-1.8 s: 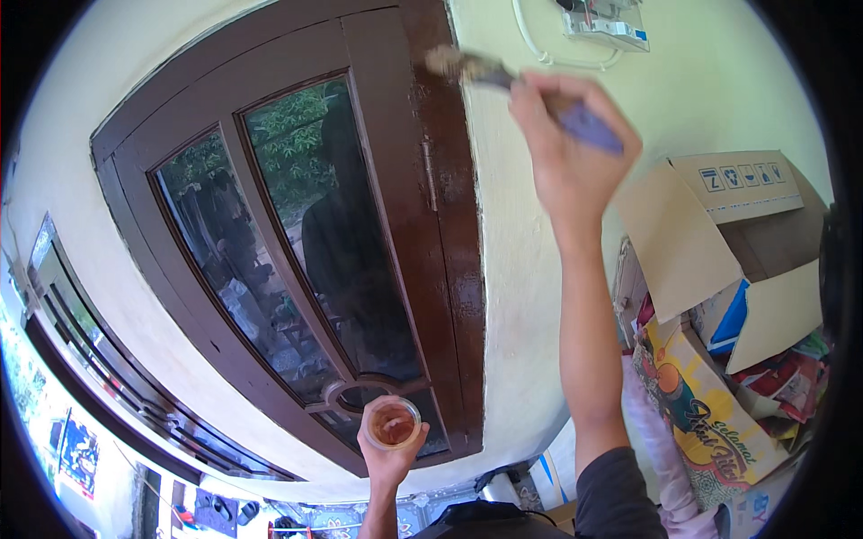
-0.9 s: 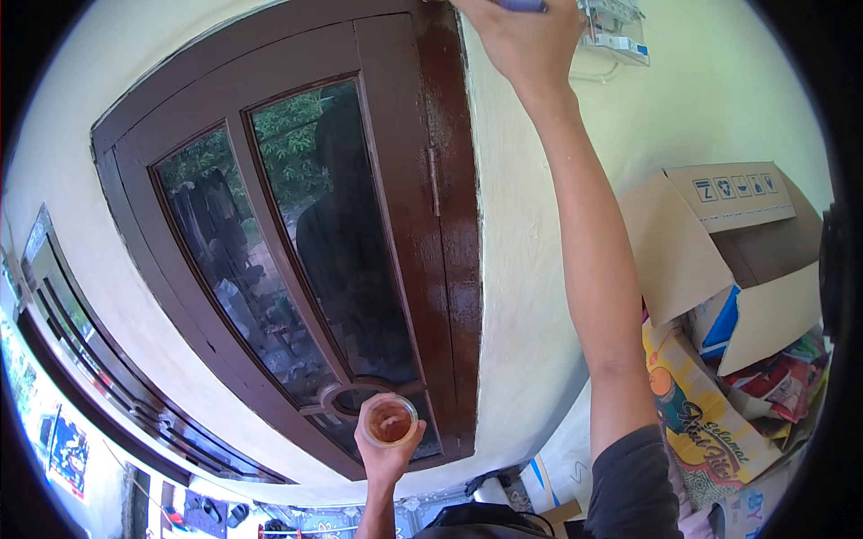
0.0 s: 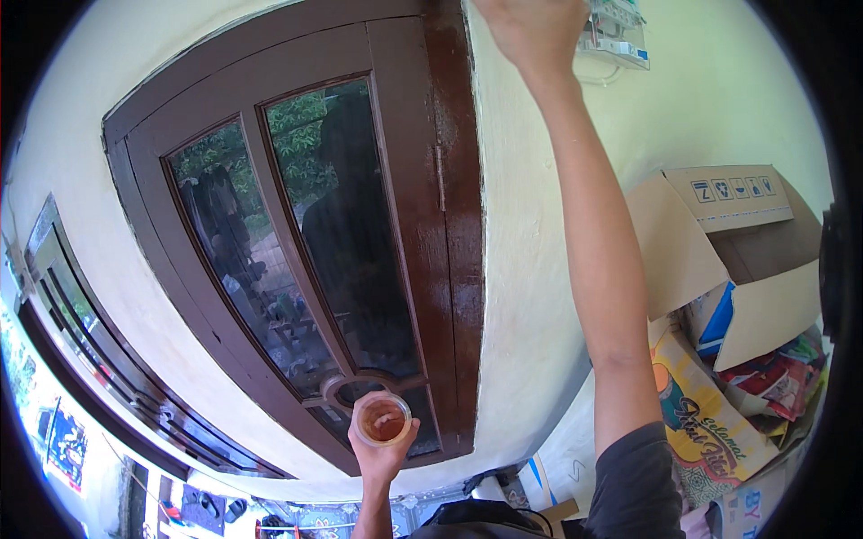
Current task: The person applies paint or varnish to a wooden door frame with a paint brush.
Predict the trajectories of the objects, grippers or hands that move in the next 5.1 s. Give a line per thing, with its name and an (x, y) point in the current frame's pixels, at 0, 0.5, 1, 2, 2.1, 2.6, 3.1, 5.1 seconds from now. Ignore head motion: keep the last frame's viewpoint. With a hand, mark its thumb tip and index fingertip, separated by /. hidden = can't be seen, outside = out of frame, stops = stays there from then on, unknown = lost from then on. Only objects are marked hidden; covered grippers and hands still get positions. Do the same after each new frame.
paint brush with purple handle: hidden hidden hidden (518, 72) (520, 49) (555, 164) (505, 245) (502, 255)
clear plastic cup of varnish: (383, 419) (380, 421) (387, 416) (386, 421) (390, 419) (389, 433) (391, 448) (400, 443)
left hand: (415, 421)/(387, 397) (413, 422)/(385, 398) (422, 419)/(392, 395) (422, 423)/(391, 397) (426, 423)/(396, 396) (423, 435)/(397, 410) (424, 450)/(396, 426) (432, 443)/(403, 421)
right hand: outside outside outside (505, 62)/(521, 68) (507, 47)/(517, 55) (546, 171)/(552, 159) (500, 272)/(509, 257) (498, 269)/(513, 258)

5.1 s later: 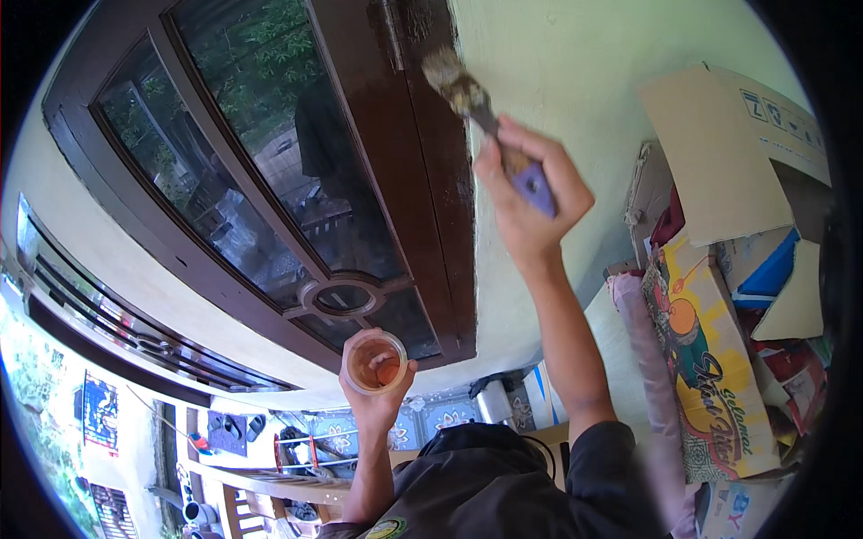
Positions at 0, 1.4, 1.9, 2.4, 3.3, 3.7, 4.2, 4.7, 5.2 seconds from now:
paint brush with purple handle: (491, 128) (466, 236) (466, 339) (460, 317) (457, 462) (452, 469) (477, 453) (497, 458) (471, 429)
clear plastic cup of varnish: (376, 364) (371, 398) (365, 429) (352, 463) (394, 483) (389, 492) (411, 451) (449, 441) (427, 400)
left hand: (413, 364)/(380, 337) (407, 399)/(376, 368) (400, 429)/(369, 404) (383, 460)/(354, 438) (426, 471)/(391, 456) (418, 482)/(383, 468) (440, 456)/(409, 431) (468, 449)/(453, 416) (446, 410)/(430, 369)
right hand: (486, 147)/(507, 132) (456, 255)/(471, 250) (461, 339)/(470, 335) (451, 329)/(463, 327) (470, 464)/(471, 453) (456, 477)/(464, 466) (481, 460)/(489, 452) (496, 467)/(505, 456) (470, 440)/(480, 430)

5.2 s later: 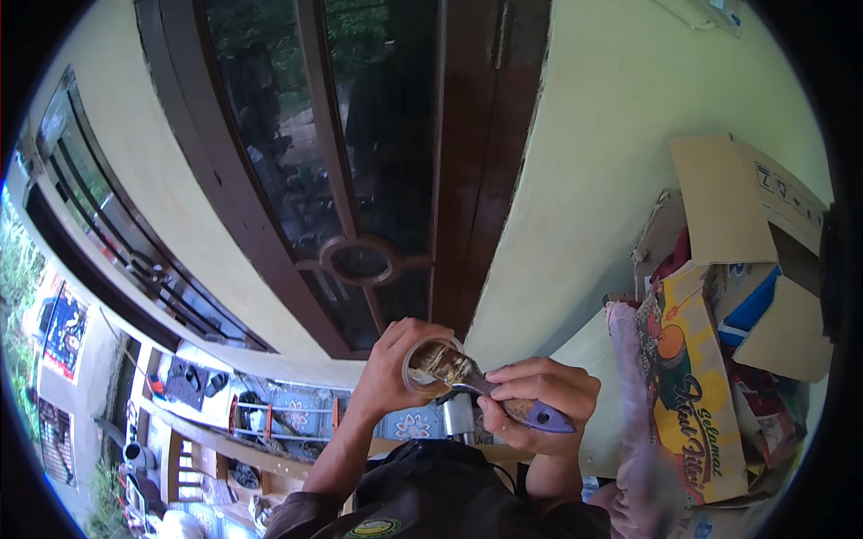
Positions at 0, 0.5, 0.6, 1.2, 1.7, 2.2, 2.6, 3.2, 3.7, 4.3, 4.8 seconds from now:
paint brush with purple handle: (488, 388) (463, 360) (458, 356) (447, 392) (487, 501) (530, 439) (517, 460) (504, 505) outside (484, 537) (519, 478)
clear plastic cup of varnish: (434, 367) (410, 338) (411, 333) (406, 360) (362, 418) (345, 454) (351, 470) (400, 478) (441, 490) (453, 493) (454, 478)
left hand: (449, 383)/(446, 336) (427, 356)/(429, 312) (427, 353)/(432, 310) (423, 382)/(424, 346) (386, 430)/(372, 406) (369, 460)/(349, 442) (375, 474)/(357, 459) (420, 484)/(409, 468) (457, 494)/(454, 479) (459, 496)/(465, 483) (475, 484)/(464, 462)
right hand: (484, 400)/(497, 389) (455, 374)/(472, 365) (449, 370)/(467, 363) (439, 403)/(457, 399) (478, 509)/(498, 488) (538, 438)/(540, 435) (533, 459)/(531, 459) (507, 512)/(521, 504) outside (482, 538)/(486, 538) (530, 487)/(537, 473)

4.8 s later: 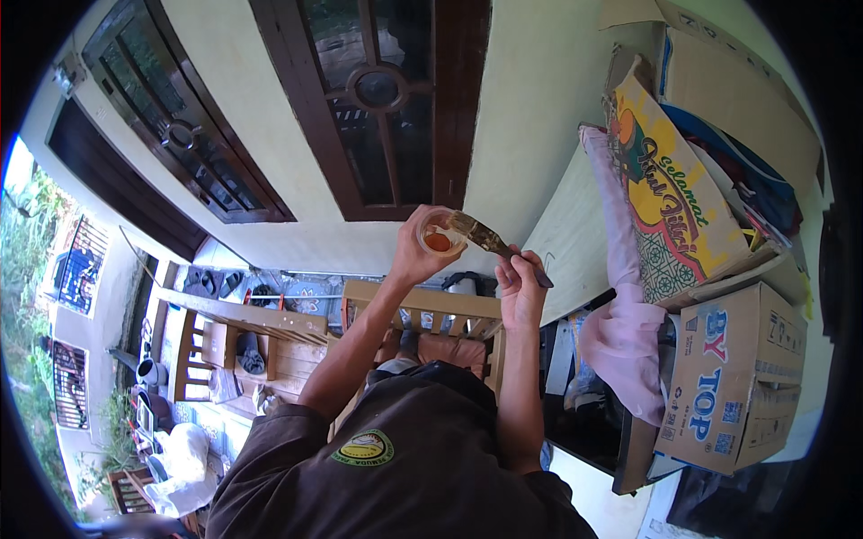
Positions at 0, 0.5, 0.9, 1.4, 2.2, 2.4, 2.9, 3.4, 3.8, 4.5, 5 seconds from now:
paint brush with purple handle: (502, 248) (492, 202) (496, 176) (487, 122) (477, 112) (476, 122) (474, 125) (461, 111) (462, 108) (488, 49) (487, 23)
clear plastic cup of varnish: (440, 234) (443, 181) (440, 173) (332, 214) (329, 213) (329, 215) (334, 212) (325, 214) (331, 214) (338, 210) (336, 207)
left hand: (460, 246)/(448, 215) (464, 191)/(451, 165) (456, 181)/(443, 159) (353, 216)/(337, 202) (351, 216)/(337, 203) (351, 218)/(337, 205) (355, 215)/(341, 200) (347, 219)/(334, 205) (351, 218)/(340, 205) (359, 215)/(347, 201) (357, 212)/(345, 198)
right hand: (513, 256)/(519, 247) (503, 211)/(504, 202) (506, 184)/(509, 174) (481, 126)/(489, 119) (474, 120)/(480, 114) (472, 129)/(478, 121) (471, 129)/(478, 122) (459, 115)/(465, 107) (461, 116)/(467, 108) (483, 56)/(491, 50) (482, 30)/(491, 24)

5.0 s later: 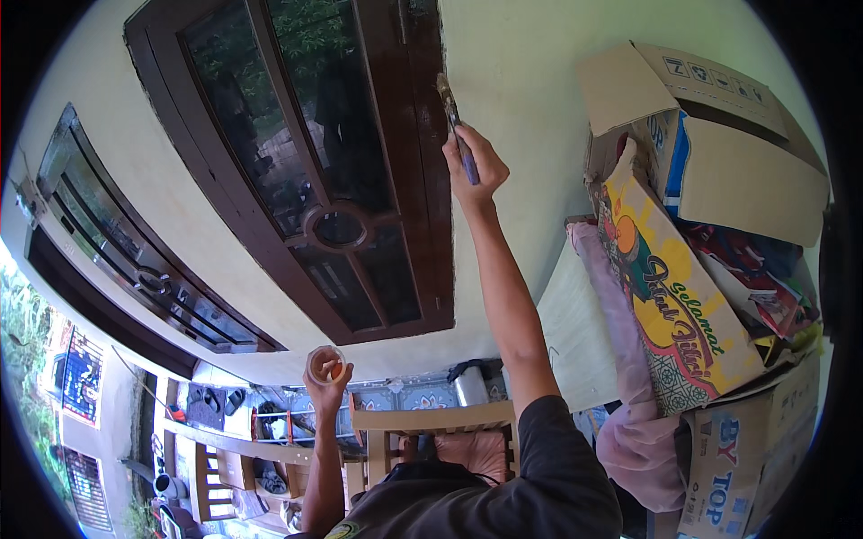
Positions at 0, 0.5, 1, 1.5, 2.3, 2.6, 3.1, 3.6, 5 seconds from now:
paint brush with purple handle: (456, 128) (456, 229) (455, 214) (470, 413) (509, 449) (514, 446) (496, 355) (471, 216) (459, 174)
clear plastic cup of varnish: (326, 365) (322, 371) (328, 368) (348, 388) (447, 447) (447, 452) (422, 439) (360, 420) (344, 419)
left hand: (350, 367)/(334, 353) (347, 374)/(330, 360) (352, 371)/(335, 356) (374, 392)/(357, 376) (470, 457)/(452, 434) (468, 460)/(451, 438) (445, 446)/(427, 423) (382, 422)/(360, 406) (366, 419)/(347, 406)
right hand: (451, 138)/(461, 130) (452, 236)/(460, 228) (452, 225)/(459, 216) (469, 416)/(474, 409) (509, 455)/(515, 449) (513, 452)/(518, 446) (495, 364)/(500, 358) (467, 224)/(474, 218) (456, 179)/(463, 171)

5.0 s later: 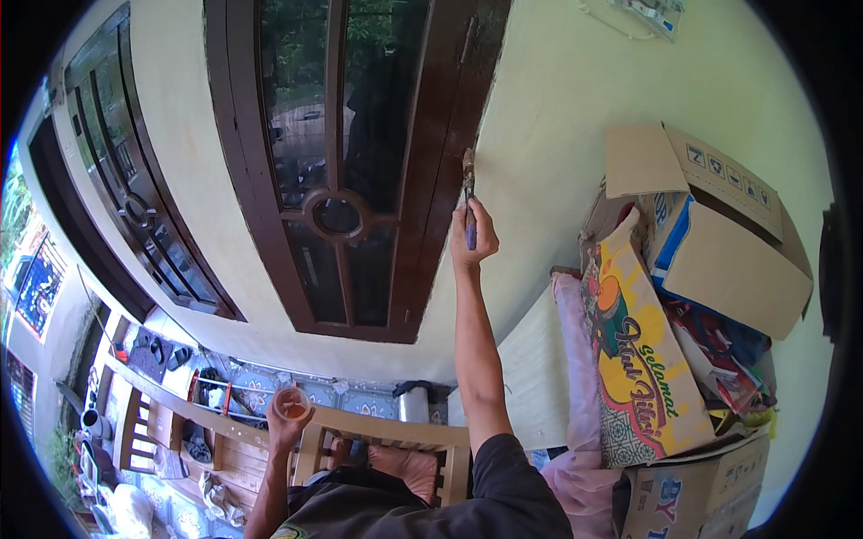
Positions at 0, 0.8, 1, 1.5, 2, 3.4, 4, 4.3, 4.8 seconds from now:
paint brush with purple handle: (469, 199) (456, 234) (465, 219) (453, 239) (449, 245) (476, 488) (437, 396) (424, 342) (426, 327)
clear plastic cup of varnish: (291, 404) (294, 406) (294, 406) (295, 407) (294, 408) (386, 481) (359, 426) (325, 412) (334, 406)
left hand: (313, 410)/(297, 392) (314, 412)/(298, 394) (314, 413)/(298, 394) (315, 413)/(300, 395) (315, 414)/(300, 396) (400, 494)/(395, 472) (372, 439)/(368, 416) (340, 426)/(337, 405) (348, 418)/(343, 401)
right hand: (465, 203)/(474, 197) (451, 235)/(460, 232) (458, 224)/(467, 220) (448, 244)/(457, 239) (444, 250)/(453, 246) (474, 492)/(487, 489) (432, 403)/(437, 399) (419, 350)/(423, 346) (420, 333)/(424, 328)

